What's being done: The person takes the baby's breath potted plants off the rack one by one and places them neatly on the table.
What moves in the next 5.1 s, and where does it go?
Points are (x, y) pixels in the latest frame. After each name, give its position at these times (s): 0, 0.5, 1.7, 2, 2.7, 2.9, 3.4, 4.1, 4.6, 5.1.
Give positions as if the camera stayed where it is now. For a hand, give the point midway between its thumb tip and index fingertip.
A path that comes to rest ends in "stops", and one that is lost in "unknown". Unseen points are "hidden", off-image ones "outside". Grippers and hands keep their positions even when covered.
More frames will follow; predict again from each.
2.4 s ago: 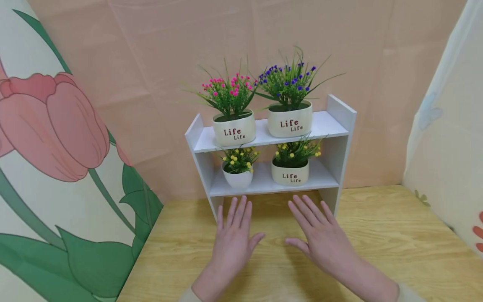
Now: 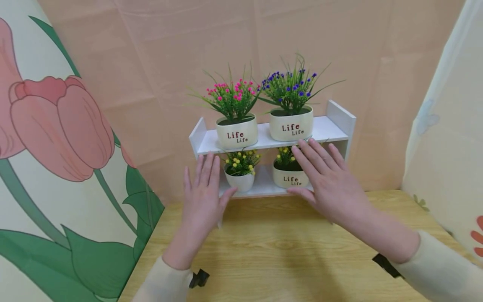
right hand: (301, 167) (308, 151) (313, 124) (313, 120) (311, 112) (312, 110) (307, 107) (299, 117) stops

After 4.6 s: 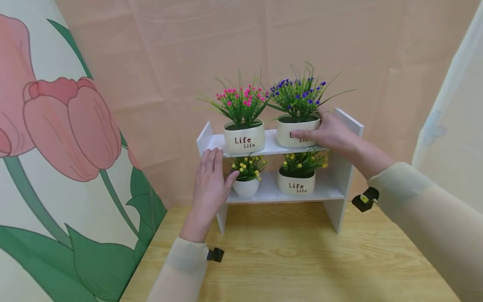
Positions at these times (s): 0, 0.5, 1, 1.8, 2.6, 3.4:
purple baby's breath in cream pot: (298, 117) (298, 117) (301, 115) (316, 114) (331, 131) (346, 158)
right hand: (306, 123) (306, 123) (308, 122) (326, 118) (343, 135) (358, 170)

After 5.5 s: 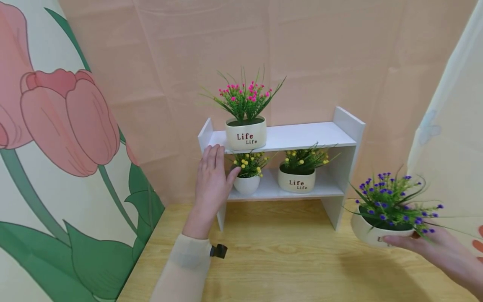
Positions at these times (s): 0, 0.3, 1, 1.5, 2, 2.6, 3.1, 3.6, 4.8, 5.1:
purple baby's breath in cream pot: (387, 216) (389, 219) (398, 226) (401, 230) (400, 233) (405, 236) (403, 236) (394, 241) stops
right hand: (397, 218) (400, 220) (406, 227) (409, 234) (410, 240) (417, 239) (417, 239) (433, 236) (441, 208) (421, 190)

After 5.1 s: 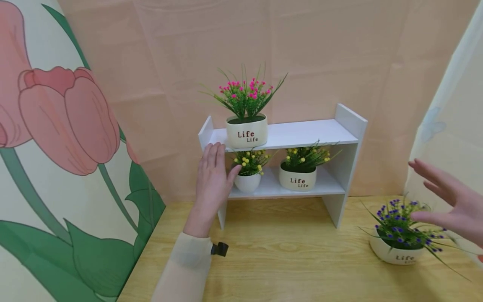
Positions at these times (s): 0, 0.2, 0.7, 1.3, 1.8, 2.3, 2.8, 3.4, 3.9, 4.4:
right hand: (424, 188) (403, 181) (348, 157) (297, 127) (274, 122) (264, 120) stops

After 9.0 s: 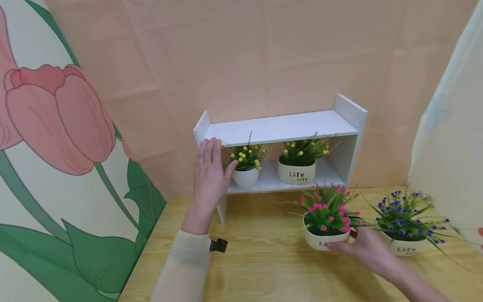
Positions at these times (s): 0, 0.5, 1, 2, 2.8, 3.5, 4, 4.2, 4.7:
pink baby's breath in cream pot: (328, 222) (326, 229) (330, 230) (337, 232) stops
right hand: (338, 233) (336, 231) (342, 234) (354, 241) (360, 242) (369, 251) (372, 255) (377, 256) (380, 253)

